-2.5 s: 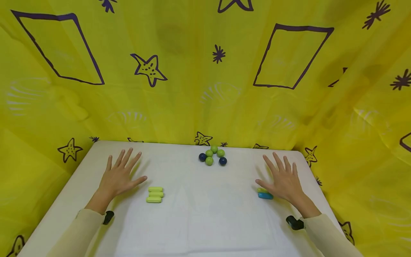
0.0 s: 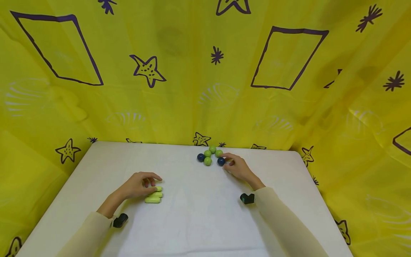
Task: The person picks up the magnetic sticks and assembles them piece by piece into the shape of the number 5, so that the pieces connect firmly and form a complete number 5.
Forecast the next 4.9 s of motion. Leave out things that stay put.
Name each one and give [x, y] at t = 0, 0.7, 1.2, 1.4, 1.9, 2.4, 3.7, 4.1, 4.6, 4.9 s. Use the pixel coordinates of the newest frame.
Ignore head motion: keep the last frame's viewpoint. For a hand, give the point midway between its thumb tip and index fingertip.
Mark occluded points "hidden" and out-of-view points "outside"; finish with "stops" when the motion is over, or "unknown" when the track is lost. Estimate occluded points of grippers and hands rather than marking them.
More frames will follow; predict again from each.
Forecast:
dark blue magnetic ball: [221, 161] [221, 162] [222, 163] [222, 165] [223, 170] [223, 172] stops
light green magnetic stick: [155, 189] [155, 187] [155, 185] [158, 184] [170, 179] [187, 176] [208, 174] [210, 175] stops
left hand: [161, 186] [160, 189] [160, 187] [163, 186] [175, 181] [193, 177] [215, 175] stops
right hand: [224, 162] [224, 162] [224, 164] [226, 167] [226, 171] [225, 173] stops

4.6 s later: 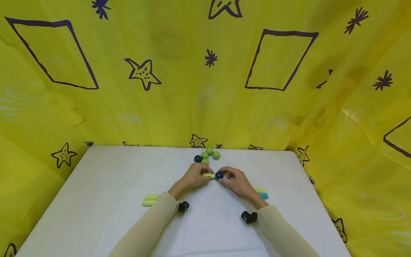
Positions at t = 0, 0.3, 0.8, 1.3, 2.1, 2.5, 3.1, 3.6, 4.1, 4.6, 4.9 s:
dark blue magnetic ball: [198, 159] [198, 159] [198, 159] [198, 159] [198, 158] [197, 159] [196, 160] [194, 163] [194, 169] [196, 173] [196, 174]
left hand: [214, 177] [214, 177] [209, 171] [200, 159] [202, 157] [202, 158] [201, 159] [197, 164] [198, 170] [200, 174] [201, 175]

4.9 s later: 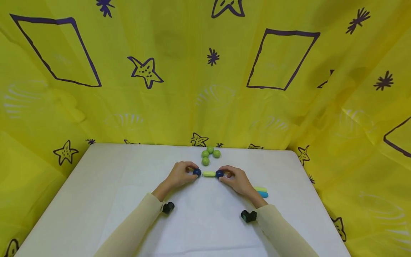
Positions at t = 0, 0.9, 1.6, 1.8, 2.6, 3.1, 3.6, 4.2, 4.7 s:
left hand: [201, 174] [202, 173] [200, 170] [200, 170] [188, 175] [172, 183] [161, 190] stops

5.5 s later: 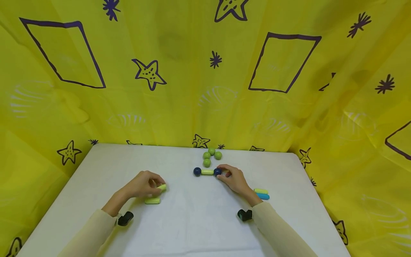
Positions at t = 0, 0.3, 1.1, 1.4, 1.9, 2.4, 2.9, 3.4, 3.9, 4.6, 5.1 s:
light green magnetic stick: [161, 188] [165, 186] [178, 184] [185, 183] [193, 184] [196, 183] stops
left hand: [165, 189] [169, 187] [183, 184] [190, 182] [198, 183] [201, 182] [202, 180] [202, 182] [202, 183] [202, 181] [203, 167]

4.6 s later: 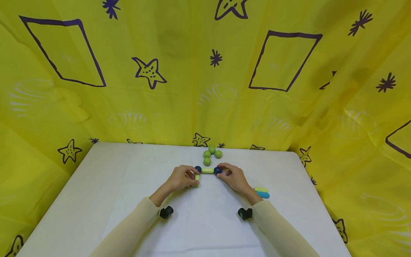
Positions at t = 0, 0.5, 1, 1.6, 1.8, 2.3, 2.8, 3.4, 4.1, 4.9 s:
green magnetic ball: [207, 161] [207, 161] [207, 161] [208, 161] [207, 161] [207, 161] [208, 161] [206, 160] [198, 164] [193, 179]
left hand: [202, 180] [203, 166] [208, 160] [213, 161] [213, 161] [213, 162] [214, 162] [211, 161] [203, 164] [198, 181]

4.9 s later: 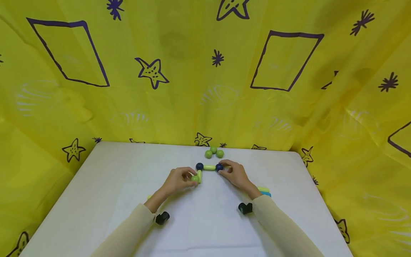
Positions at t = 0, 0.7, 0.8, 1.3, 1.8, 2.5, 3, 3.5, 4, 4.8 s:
green magnetic ball: [195, 178] [194, 184] [194, 184] [193, 185] [194, 186] [193, 188] [193, 188] [193, 188] [193, 188] [197, 187]
left hand: [200, 180] [200, 186] [199, 185] [197, 187] [198, 188] [197, 190] [197, 189] [197, 189] [197, 189] [201, 188]
right hand: [222, 168] [222, 168] [222, 168] [222, 167] [217, 166] [204, 178] stops

